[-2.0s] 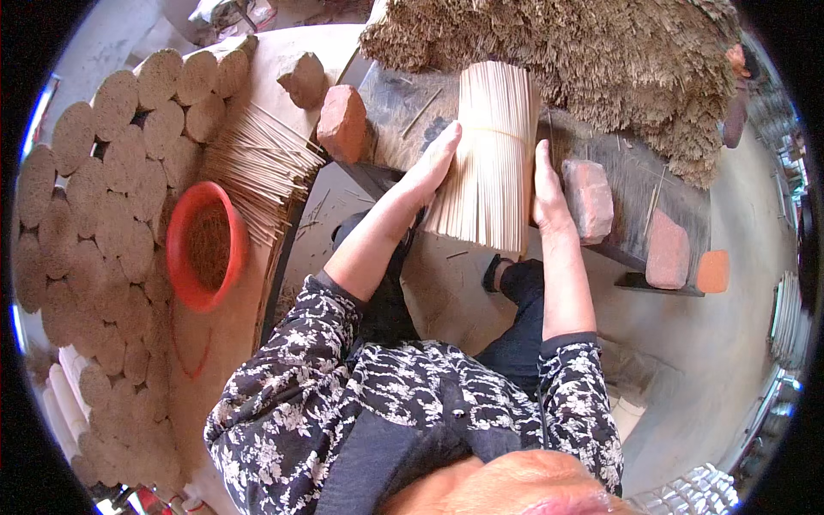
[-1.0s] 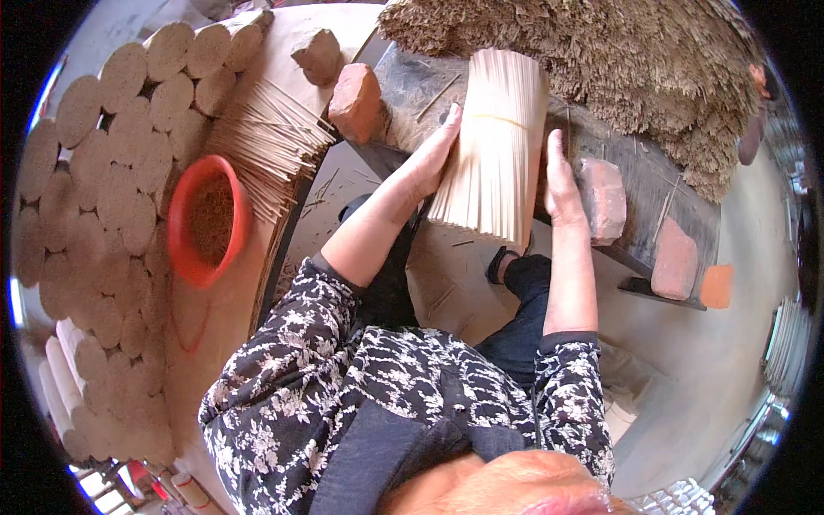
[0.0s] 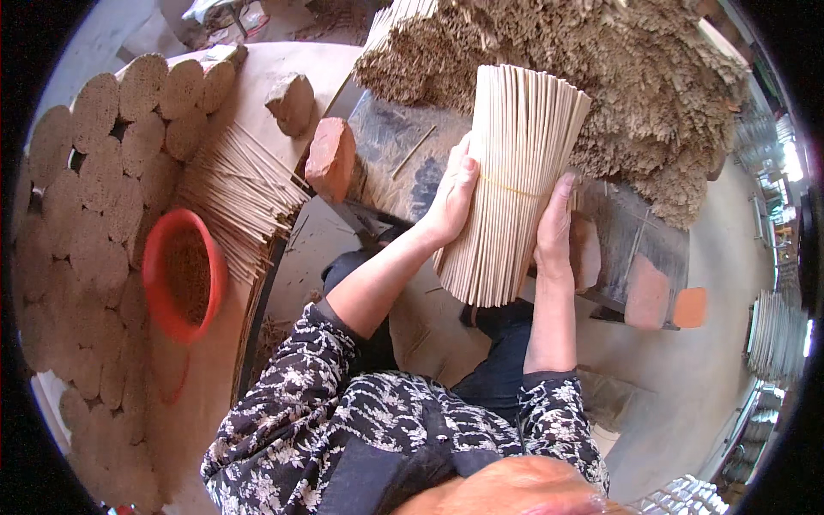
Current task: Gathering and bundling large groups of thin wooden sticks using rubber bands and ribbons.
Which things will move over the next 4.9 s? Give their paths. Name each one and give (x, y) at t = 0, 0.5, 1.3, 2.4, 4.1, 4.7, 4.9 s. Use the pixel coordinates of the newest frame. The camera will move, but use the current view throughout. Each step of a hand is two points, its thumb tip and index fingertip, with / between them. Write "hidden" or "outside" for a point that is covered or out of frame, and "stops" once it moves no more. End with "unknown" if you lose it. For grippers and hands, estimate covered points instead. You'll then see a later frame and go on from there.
bundle of thin wooden sticks: (511, 184) (533, 153) (509, 135) (522, 135) (514, 139) stops
red ribbon: (169, 400) (169, 400) (169, 400) (169, 400) (169, 400) (169, 400) (190, 351)
left hand: (471, 160)/(476, 137) (474, 179)/(471, 121) (424, 135)/(440, 121) (428, 89)/(485, 91) (291, 172)/(311, 174) (165, 254)/(163, 256) (171, 313)/(168, 320)
right hand: (575, 179)/(547, 159) (602, 157)/(583, 134) (527, 101)/(529, 53) (614, 187)/(595, 148) (565, 221)/(519, 189) (531, 223)/(495, 220) (517, 221)/(488, 224)

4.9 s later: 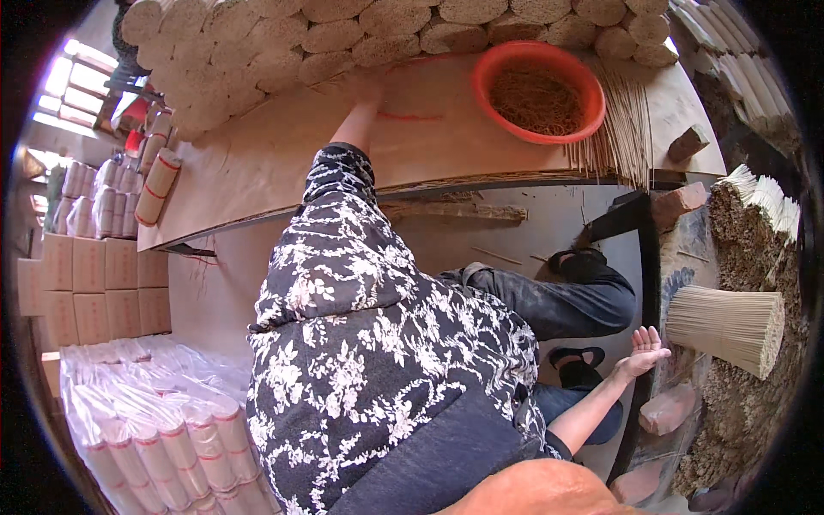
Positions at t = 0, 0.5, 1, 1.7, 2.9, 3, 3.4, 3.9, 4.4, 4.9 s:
red ribbon: (384, 115) (419, 110) (676, 275) (692, 289) (733, 337) (733, 343) (751, 347) (746, 365) (745, 376) (737, 350)
left hand: (381, 71)/(370, 72) (398, 70)/(390, 59) (690, 219)/(689, 219) (728, 291)/(730, 288) (755, 276)/(761, 273) (754, 274)/(761, 271) (723, 253)/(719, 247) (714, 291)/(706, 289) (732, 329)/(723, 328) (727, 335)/(721, 333)
right hand: (669, 354)/(653, 328) (646, 338)/(629, 323) (691, 410)/(692, 380) (723, 345)/(724, 332) (733, 367)/(730, 362) (727, 363)/(724, 360) (723, 363)/(719, 367) (720, 351)/(714, 355) (716, 339)/(716, 343) (725, 352)/(716, 352)

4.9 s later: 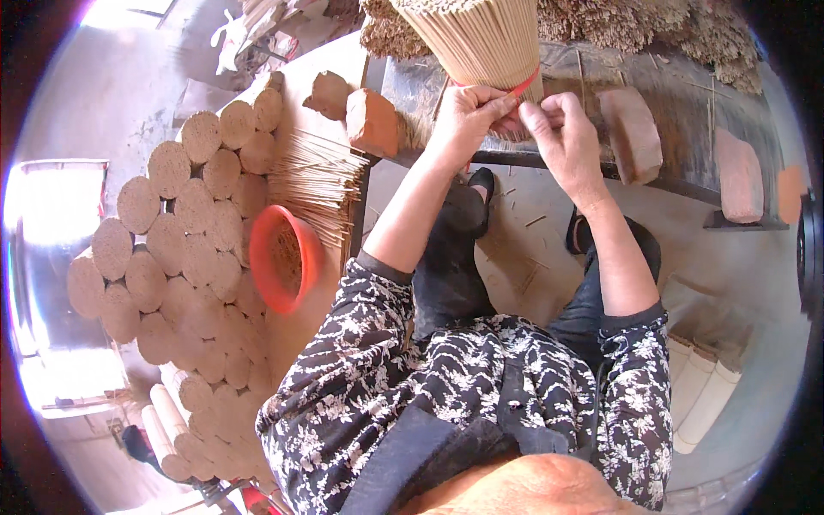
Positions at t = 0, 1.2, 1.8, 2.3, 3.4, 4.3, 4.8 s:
red ribbon: (521, 88) (521, 92) (523, 89) (525, 89) (431, 88) (311, 153) (306, 153)
left hand: (515, 99)/(519, 103) (468, 88)/(465, 86) (466, 89)/(464, 90) (461, 85)/(461, 83) (424, 112)/(443, 113) (271, 241)/(266, 240) (317, 211)/(309, 212)
right hand: (530, 108)/(544, 114) (568, 106)/(568, 108) (572, 113)/(572, 109) (577, 90)/(575, 99) (494, 188)/(493, 177) (499, 166)/(497, 160) (504, 161)/(504, 156)

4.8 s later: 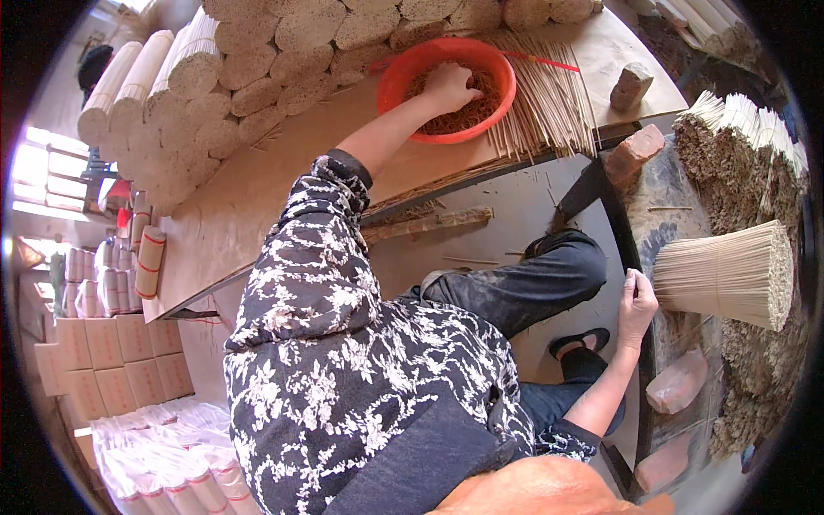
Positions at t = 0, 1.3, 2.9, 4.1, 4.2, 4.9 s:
yellow rubber band: hidden hidden (440, 88) (464, 66) (463, 67) (451, 70)
left hand: (475, 92)/(465, 83) (459, 82)/(456, 81) (437, 86)/(433, 89) (462, 61)/(462, 63) (460, 61)/(460, 63) (448, 71)/(443, 66)
right hand: (633, 275)/(634, 270) (624, 269)/(625, 266) (613, 264)/(615, 261) stops

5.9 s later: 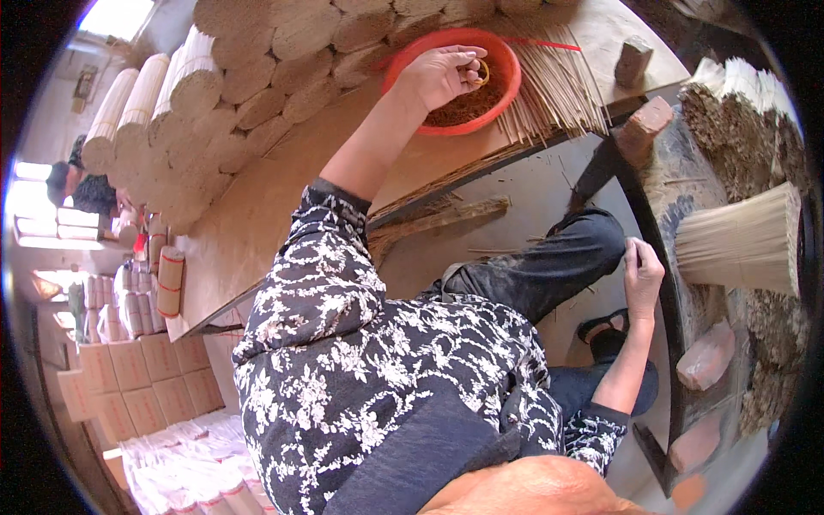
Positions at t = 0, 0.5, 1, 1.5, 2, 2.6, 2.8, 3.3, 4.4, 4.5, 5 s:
bundle of thin wooden sticks: (740, 241) (740, 241) (740, 241) (740, 241) (740, 241) (740, 241) (740, 241) (740, 241) (757, 234) (748, 227) (734, 206)
yellow rubber band: (482, 72) (631, 218) (653, 231) (743, 223) (746, 216) (786, 174) (790, 180) (788, 176) (747, 223) stops
left hand: (473, 56)/(487, 56) (634, 192)/(643, 195) (643, 196)/(642, 175) (733, 108)/(726, 108) (761, 121)/(743, 141) (751, 125)/(741, 135) (763, 133)/(762, 148) (759, 121)/(762, 148) (736, 156)/(741, 137) (710, 177)/(715, 153) (684, 154)/(694, 146)
right hand: (632, 243)/(633, 236) (628, 223)/(626, 224) (678, 245)/(682, 251) (795, 251)/(789, 246) (802, 235)/(787, 223) unknown

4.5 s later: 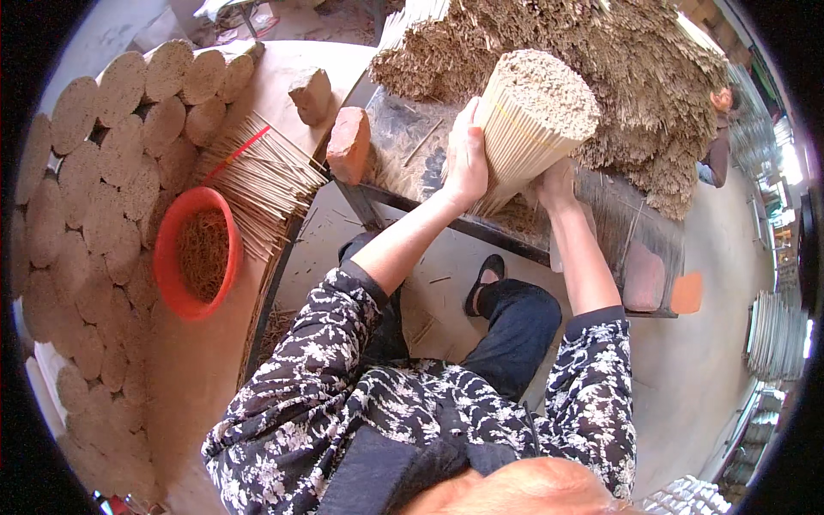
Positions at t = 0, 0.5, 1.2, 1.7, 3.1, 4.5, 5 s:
bundle of thin wooden sticks: (528, 129) (500, 135) (515, 132) (533, 136) (524, 144) (479, 174) (477, 175)
left hand: (472, 123)/(471, 95) (444, 122)/(455, 103) (441, 117)/(459, 98) (479, 144)/(476, 103) (449, 135)/(467, 118) (465, 179)/(466, 185) (428, 124)/(442, 135)
right hand: (565, 129)/(542, 117) (529, 52)/(551, 35) (689, 98)/(645, 55) (560, 156)/(548, 138) (565, 159)/(540, 137) (504, 202)/(497, 198) (553, 166)/(535, 163)

